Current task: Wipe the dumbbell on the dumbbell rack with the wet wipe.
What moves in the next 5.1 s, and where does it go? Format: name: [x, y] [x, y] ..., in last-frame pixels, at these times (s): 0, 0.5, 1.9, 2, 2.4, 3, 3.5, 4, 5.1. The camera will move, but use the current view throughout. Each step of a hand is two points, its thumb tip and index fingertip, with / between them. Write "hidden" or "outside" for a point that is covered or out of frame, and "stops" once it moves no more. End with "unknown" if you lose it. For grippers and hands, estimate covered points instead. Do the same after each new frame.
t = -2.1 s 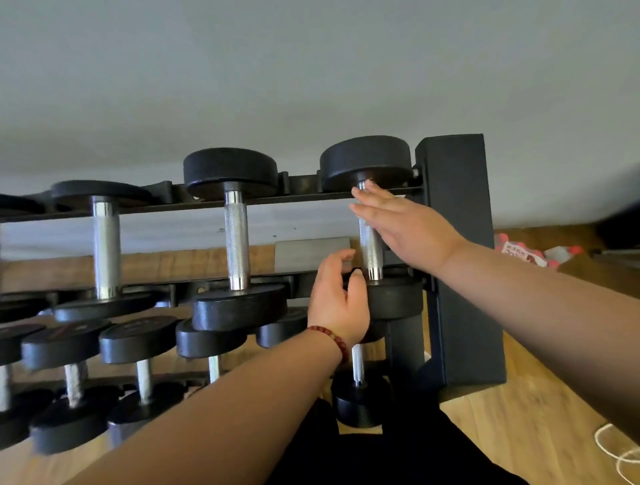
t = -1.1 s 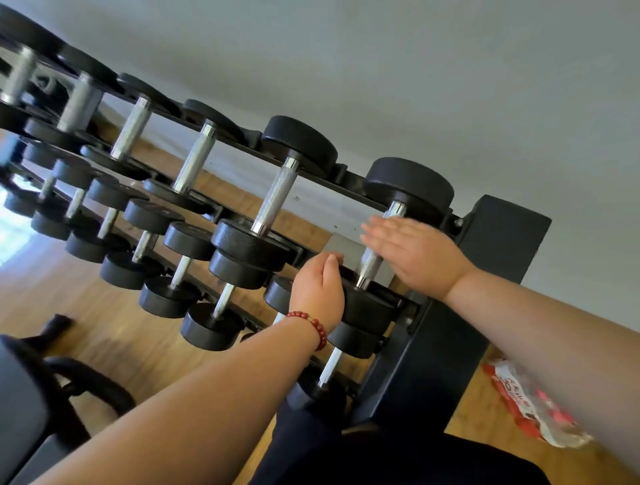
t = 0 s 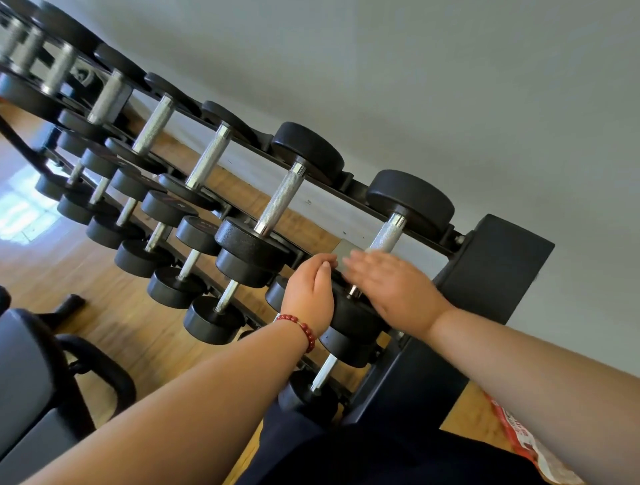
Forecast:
white wet wipe: hidden hidden [387, 243] [388, 239] [376, 249] [381, 245] [386, 241] [400, 230] [369, 271]
right hand: [372, 283]/[349, 268] [384, 268]/[356, 255] [381, 246]/[407, 222] [385, 240]/[410, 220] [391, 223]/[385, 225] [389, 212]/[383, 227] [372, 231]/[374, 245] [386, 214]/[387, 229] [358, 255]/[366, 269]

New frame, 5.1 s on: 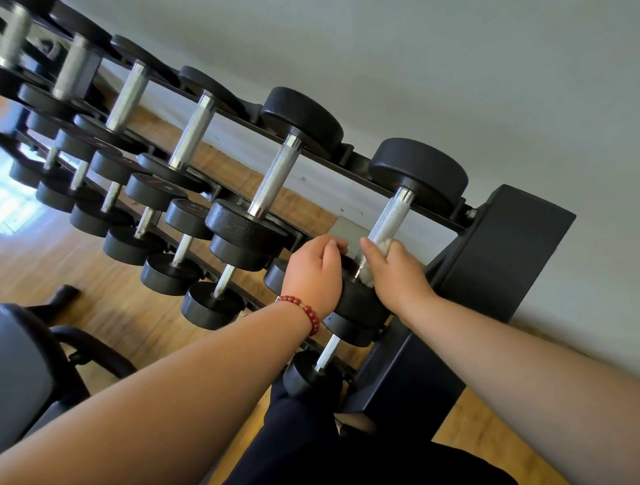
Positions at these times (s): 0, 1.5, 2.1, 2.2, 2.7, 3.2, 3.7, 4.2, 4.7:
white wet wipe: [376, 252] [374, 245] [375, 255] [375, 258] [380, 254] [372, 258] [374, 267] [387, 277] [373, 248]
left hand: [326, 239]/[347, 241] [326, 239]/[348, 244] [325, 239]/[347, 244] [325, 239]/[347, 245] [324, 239]/[347, 245] [325, 239]/[346, 244] [326, 239]/[348, 244] [326, 239]/[349, 246] [326, 222]/[344, 219]
right hand: [364, 235]/[372, 250] [372, 189]/[384, 203] [376, 214]/[386, 205] [375, 235]/[385, 206] [366, 240]/[368, 239] [358, 246]/[361, 251] [348, 259]/[361, 251] [365, 271]/[366, 277] [360, 244]/[377, 238]

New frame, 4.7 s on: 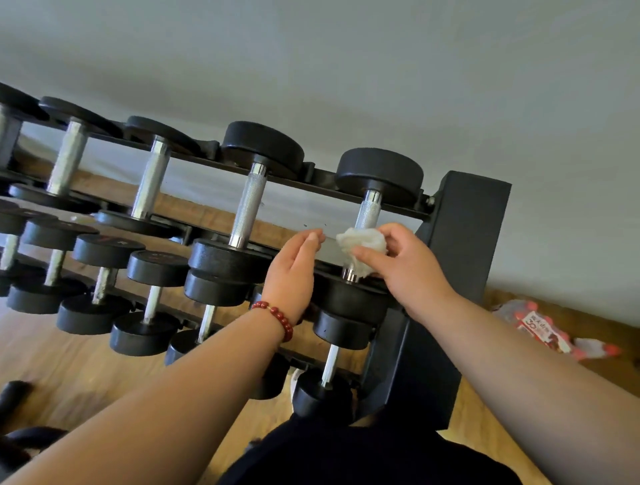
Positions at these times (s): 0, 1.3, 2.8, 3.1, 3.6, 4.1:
white wet wipe: [361, 247] [360, 226] [370, 209] [373, 246] [376, 223] [363, 221]
left hand: [313, 234]/[328, 228] [368, 209]/[369, 216] [388, 203]/[381, 214] [385, 226]/[375, 235] [394, 198]/[391, 214] [366, 196]/[369, 205]
right hand: [349, 247]/[362, 238] [370, 239]/[365, 235] [334, 278]/[356, 279] [338, 277]/[358, 284] stops

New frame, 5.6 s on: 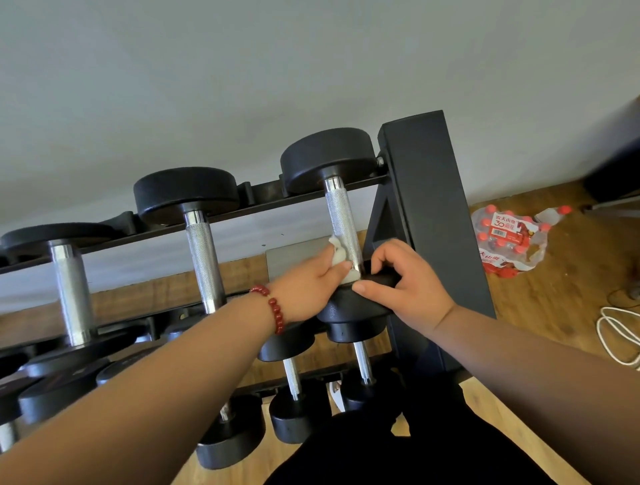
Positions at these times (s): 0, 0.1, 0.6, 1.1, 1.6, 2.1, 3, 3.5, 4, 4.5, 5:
white wet wipe: [343, 259] [344, 259] [343, 262] [339, 262] [341, 276] [354, 276] [353, 280] [365, 287] [361, 306] [350, 313] [367, 303]
left hand: [350, 256]/[344, 247] [350, 255]/[348, 252] [349, 264]/[350, 276] [347, 266]/[350, 282] [341, 256]/[352, 278] [352, 291]/[346, 253] [356, 284]/[328, 249] [371, 300]/[332, 267] [351, 304]/[317, 262] [317, 293]/[321, 269] [309, 289]/[329, 276]
right hand: [354, 283]/[373, 275] [356, 283]/[374, 274] [356, 283]/[375, 276] [358, 284]/[376, 276] [364, 260]/[375, 277] [374, 264]/[371, 279] [386, 265]/[376, 284] [386, 265]/[375, 281] [396, 267]/[373, 254] [364, 340]/[355, 307] [375, 320]/[360, 296]

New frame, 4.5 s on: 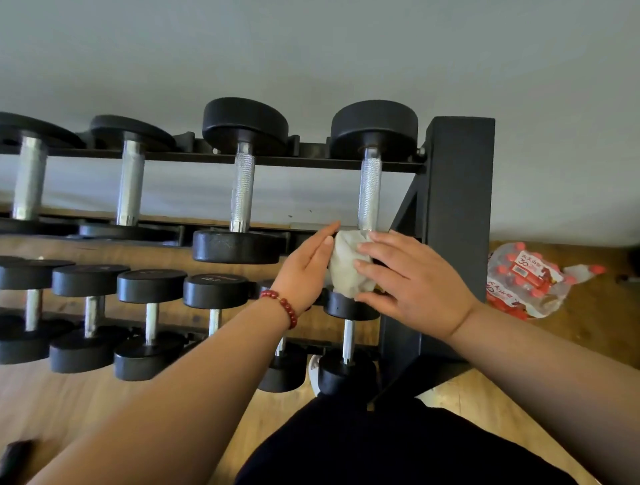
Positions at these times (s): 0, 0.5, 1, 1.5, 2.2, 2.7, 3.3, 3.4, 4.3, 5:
white wet wipe: [351, 263] [369, 258] [372, 252] [368, 259] [387, 251] [371, 237] [361, 135] [354, 126] [362, 125] [389, 115]
left hand: [329, 239]/[338, 222] [323, 233]/[343, 228] [338, 241]/[355, 227] [339, 243]/[355, 226] [348, 242]/[350, 219] [348, 221]/[354, 197] [343, 131]/[336, 97] [349, 129]/[342, 96] [344, 133]/[344, 103] [359, 112]/[360, 96]
right hand: [356, 288]/[357, 260] [371, 273]/[365, 252] [358, 261]/[347, 227] [372, 262]/[371, 228] [383, 257]/[396, 221] [374, 243]/[375, 204] [380, 147]/[367, 107] [372, 139]/[359, 100] [367, 126]/[361, 100] [387, 124]/[397, 94]

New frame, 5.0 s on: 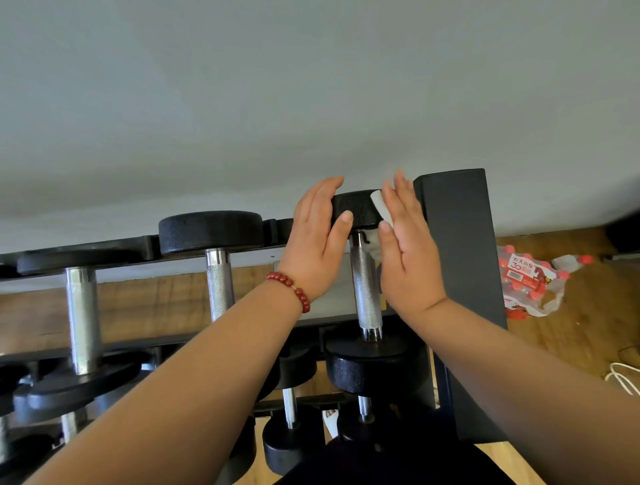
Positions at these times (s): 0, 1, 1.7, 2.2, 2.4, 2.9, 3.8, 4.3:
white wet wipe: [382, 206] [372, 207] [353, 227] [326, 229] [341, 227] [331, 221] [351, 221] [349, 286]
left hand: [347, 211]/[341, 180] [347, 214]/[334, 177] [325, 233]/[316, 198] [323, 234]/[311, 197] [317, 234]/[309, 193] [307, 228]/[307, 193] [311, 231]/[305, 197] [328, 300]/[315, 252]
right hand: [382, 219]/[386, 180] [376, 214]/[374, 179] [356, 226]/[333, 202] [331, 224]/[313, 208] [346, 223]/[326, 205] [337, 217]/[325, 197] [364, 228]/[345, 194] [382, 296]/[350, 266]

